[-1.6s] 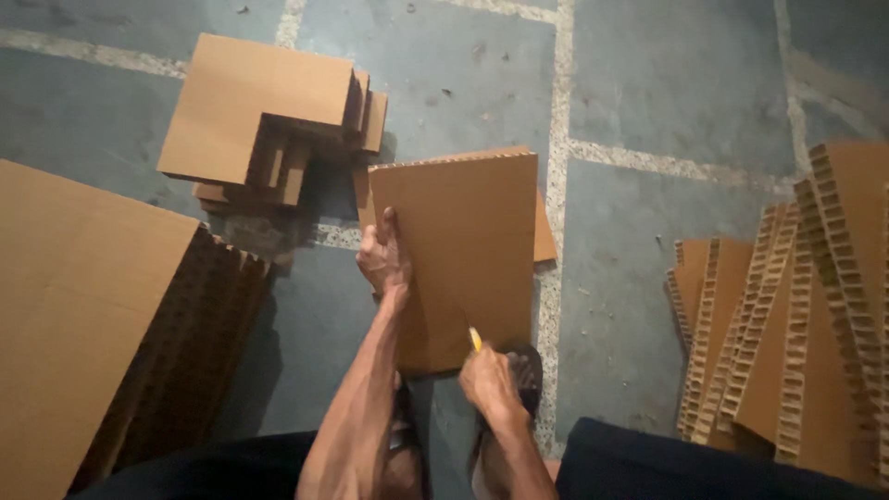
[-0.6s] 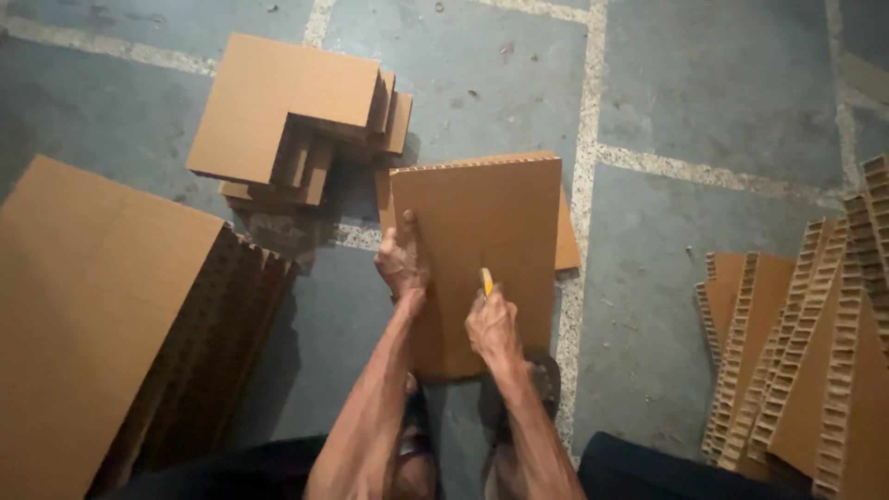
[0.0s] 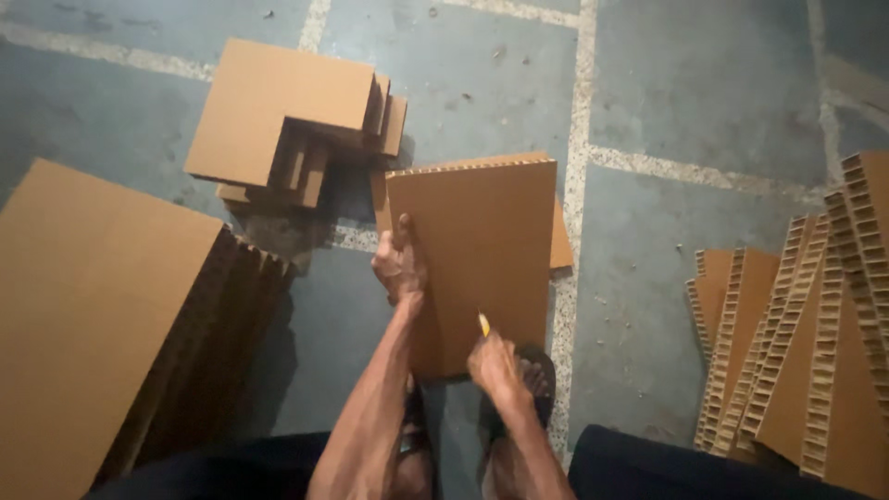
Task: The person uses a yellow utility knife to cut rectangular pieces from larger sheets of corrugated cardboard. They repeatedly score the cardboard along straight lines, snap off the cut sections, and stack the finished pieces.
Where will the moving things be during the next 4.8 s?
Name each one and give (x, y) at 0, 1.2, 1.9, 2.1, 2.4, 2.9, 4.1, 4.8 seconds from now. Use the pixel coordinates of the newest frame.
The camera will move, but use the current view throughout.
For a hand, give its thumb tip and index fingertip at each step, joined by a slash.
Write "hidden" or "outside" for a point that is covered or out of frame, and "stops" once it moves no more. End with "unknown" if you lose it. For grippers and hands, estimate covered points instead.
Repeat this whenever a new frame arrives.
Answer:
yellow utility knife: (485, 326) (573, 314) (676, 322) (655, 302) (463, 404) (514, 269) (492, 315) (436, 330)
honeycomb cardboard sheet: (472, 267) (479, 261) (407, 201) (431, 228) (440, 283) (438, 294) (442, 247) (279, 142)
L-shaped cardboard piece: hidden hidden (608, 295) (592, 245) (440, 200) (442, 207) (456, 209) (243, 80)
left hand: (405, 213)/(406, 238) (446, 252)/(412, 234) (397, 234)/(382, 222) (419, 267)/(416, 249) (400, 274)/(419, 275) (419, 287)/(415, 273) (367, 247)/(396, 238) (380, 292)/(383, 291)
right hand: (480, 338)/(487, 335) (542, 308)/(554, 312) (657, 292)/(672, 294) (648, 275)/(649, 279) (444, 378)/(443, 393) (491, 262)/(503, 254) (468, 297)/(473, 306) (410, 328)/(415, 318)

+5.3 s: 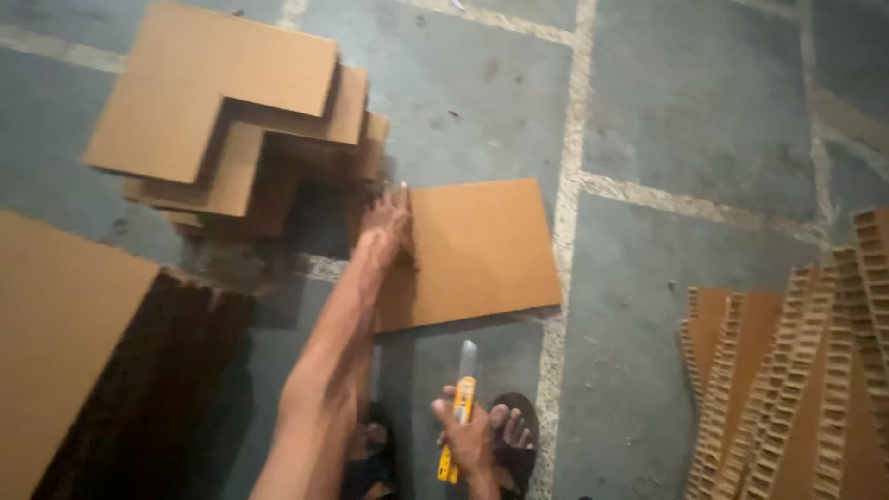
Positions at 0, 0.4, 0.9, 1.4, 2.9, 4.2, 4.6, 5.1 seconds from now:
yellow utility knife: (460, 412) (447, 410) (446, 411) (463, 356) (454, 339) (612, 313) (572, 253) (487, 346)
honeycomb cardboard sheet: (465, 253) (487, 306) (472, 396) (453, 476) (463, 446) (509, 275) (531, 378) outside
left hand: (403, 227)/(404, 184) (397, 246)/(390, 225) (408, 284)/(406, 260) (433, 299)/(436, 276) (432, 298)/(421, 278) (402, 247)/(359, 217) (468, 262)/(438, 259) (435, 265)/(421, 281)
right hand: (438, 406)/(446, 395) (425, 405)/(431, 395) (430, 407)/(438, 395) (449, 367)/(454, 357) (441, 355)/(453, 355) (567, 318)/(594, 326) (572, 293)/(567, 262) (476, 352)/(488, 331)

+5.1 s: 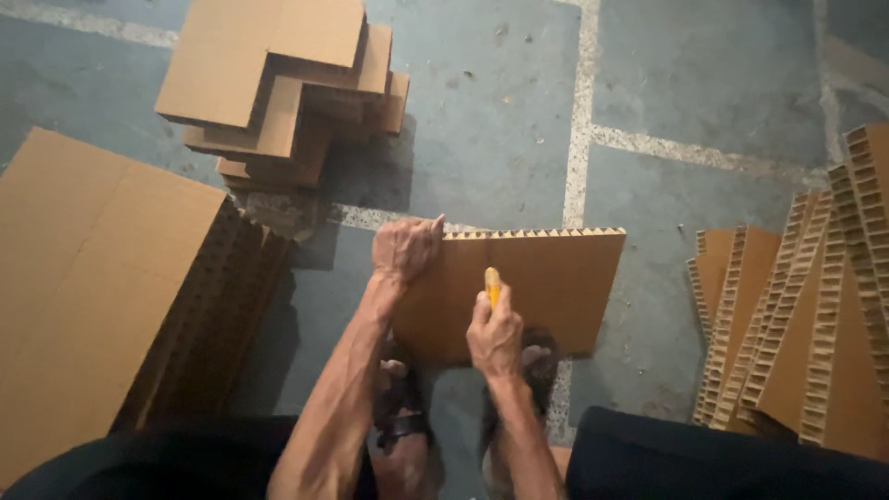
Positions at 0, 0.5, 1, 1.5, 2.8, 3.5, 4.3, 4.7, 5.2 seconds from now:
yellow utility knife: (493, 289) (476, 288) (476, 291) (477, 293) (476, 301) (464, 335) (586, 272) (508, 291) (485, 286)
honeycomb cardboard sheet: (507, 296) (506, 296) (507, 298) (509, 300) (505, 302) (492, 297) (497, 225) (477, 244) (476, 245)
left hand: (441, 220)/(430, 239) (439, 219)/(426, 242) (442, 222)/(426, 248) (442, 222)/(429, 245) (439, 225)/(426, 249) (463, 256)/(459, 230) (423, 234)/(426, 225) (413, 197)/(408, 223) (411, 196)/(408, 220)
right hand: (483, 294)/(493, 276) (468, 295)/(475, 275) (468, 299)/(478, 285) (469, 300)/(479, 284) (463, 328)/(474, 318) (453, 360)/(458, 362) (551, 266)/(566, 261) (500, 291)/(508, 285) (477, 286)/(486, 275)

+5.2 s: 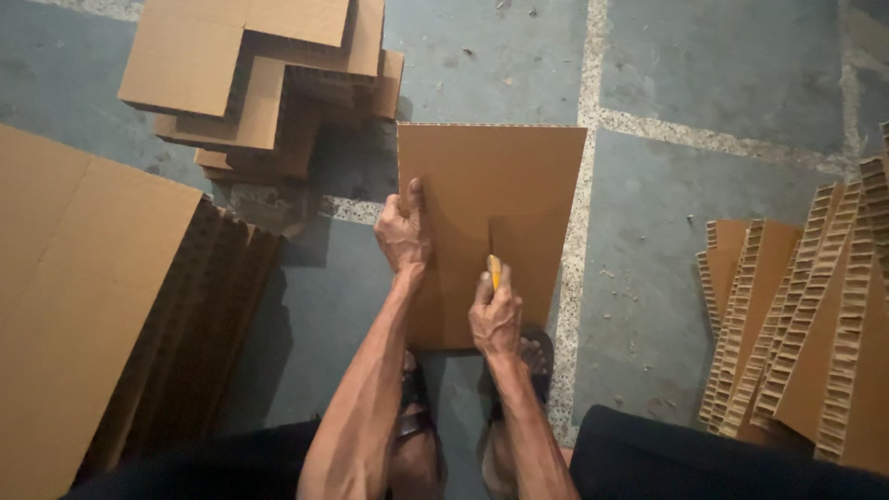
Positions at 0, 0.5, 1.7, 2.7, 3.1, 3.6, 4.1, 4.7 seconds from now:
yellow utility knife: (495, 275) (494, 260) (504, 321) (491, 272) (486, 324) (495, 334) (629, 315) (597, 355)
honeycomb cardboard sheet: (486, 233) (489, 237) (486, 239) (483, 244) (449, 193) (436, 192) (493, 213) (579, 258)
L-shaped cardboard piece: hidden hidden hidden hidden (505, 289) (505, 289) (505, 289) (485, 292)
left hand: (418, 183)/(415, 207) (418, 186)/(417, 211) (411, 194)/(413, 220) (415, 199)/(412, 219) (396, 204)/(402, 221) (377, 205)/(393, 228) (429, 170)/(422, 178) (465, 291)/(463, 274)
right hand: (487, 275)/(496, 263) (483, 268)/(496, 262) (492, 327)/(499, 328) (482, 283)/(492, 280) (482, 328)/(492, 330) (484, 330)/(492, 341) (586, 288)/(624, 294) (595, 320)/(593, 338)

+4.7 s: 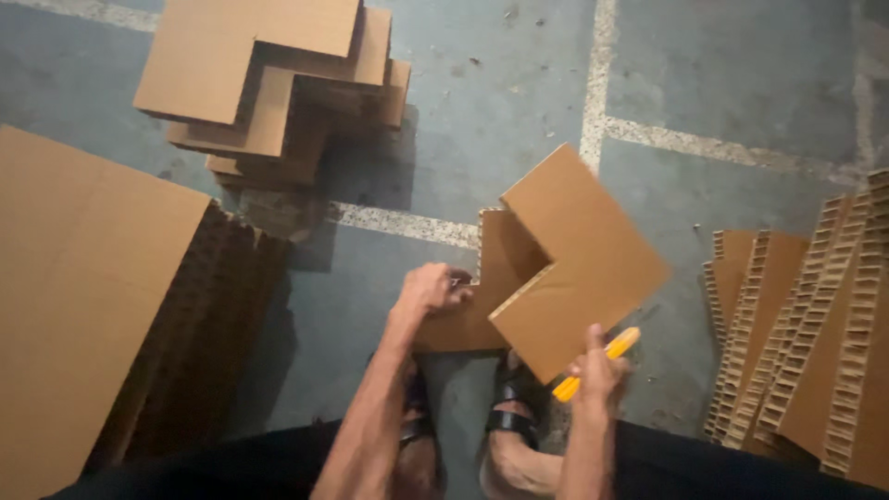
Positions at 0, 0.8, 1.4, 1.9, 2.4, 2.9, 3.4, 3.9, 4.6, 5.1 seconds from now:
yellow utility knife: (600, 361) (542, 357) (526, 354) (510, 344) (433, 356) (340, 277) (307, 282) (354, 357) (453, 342) (549, 348)
honeycomb cardboard sheet: (583, 264) (531, 266) (218, 22) (203, 30) stops
L-shaped cardboard piece: (486, 299) (500, 274) (243, 88) (210, 133) (210, 133) (210, 133) (210, 133) (210, 133) hidden hidden
stack of cardboard sheets: (114, 306) (114, 306) (114, 306) (114, 306) (114, 306) (15, 372) (52, 379) (104, 432) (289, 335) (504, 243)
left hand: (468, 294)/(466, 277) (503, 289)/(489, 273) outside (336, 180)/(300, 192) outside (84, 404)/(5, 396) (129, 405)/(110, 393) (138, 448)/(144, 430) (195, 470)/(225, 454) (352, 284)/(369, 286)
right hand: (599, 326)/(596, 344) (531, 326)/(539, 325) (519, 326)/(517, 317) (495, 321)/(495, 315) (413, 344)/(410, 333) (322, 286)/(323, 271) (312, 298)/(304, 290) (345, 374)/(334, 363) (431, 331)/(421, 335) (566, 305)/(555, 293)

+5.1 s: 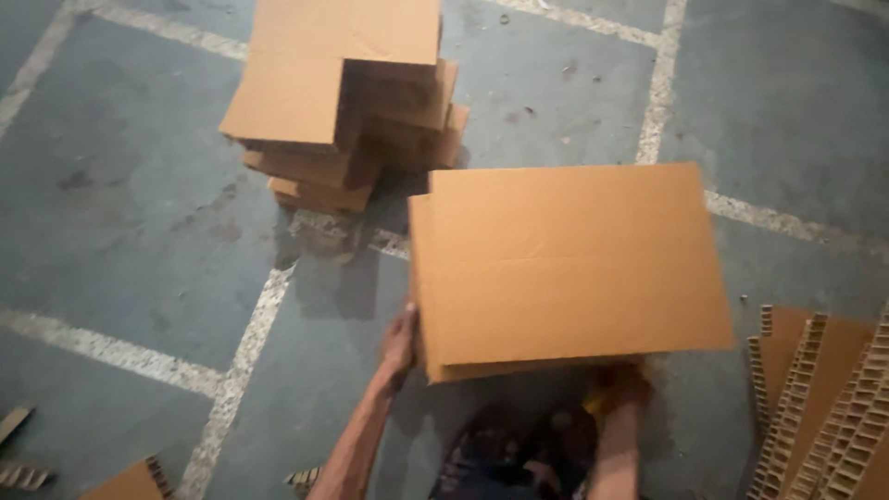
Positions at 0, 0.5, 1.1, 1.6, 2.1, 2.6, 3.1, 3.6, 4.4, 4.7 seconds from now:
yellow utility knife: (604, 396) (643, 342) (643, 311) (567, 377) (561, 372) (587, 421) (592, 388) (536, 354) (527, 309) (524, 314)
stack of cardboard sheets: (563, 285) (626, 216) (616, 178) (603, 185) stops
honeycomb cardboard sheet: (576, 264) (647, 186) (630, 147) (658, 132) (640, 120) (661, 181) (563, 364) (558, 357) stops
left hand: (413, 305)/(426, 310) (478, 194)/(482, 195) (464, 157)/(478, 183) (580, 120)/(576, 30) (594, 117)/(586, 67) (572, 146)/(571, 121) (515, 308)/(528, 279) (503, 309)/(494, 283) stops
right hand: (627, 352)/(614, 339) (641, 312)/(642, 300) (626, 292)/(635, 278) (565, 346)/(567, 340) (557, 350)/(559, 343) (608, 398)/(602, 398) (572, 389)/(575, 376) (520, 362)/(533, 344) (512, 322)/(525, 324) (510, 329)/(522, 334)

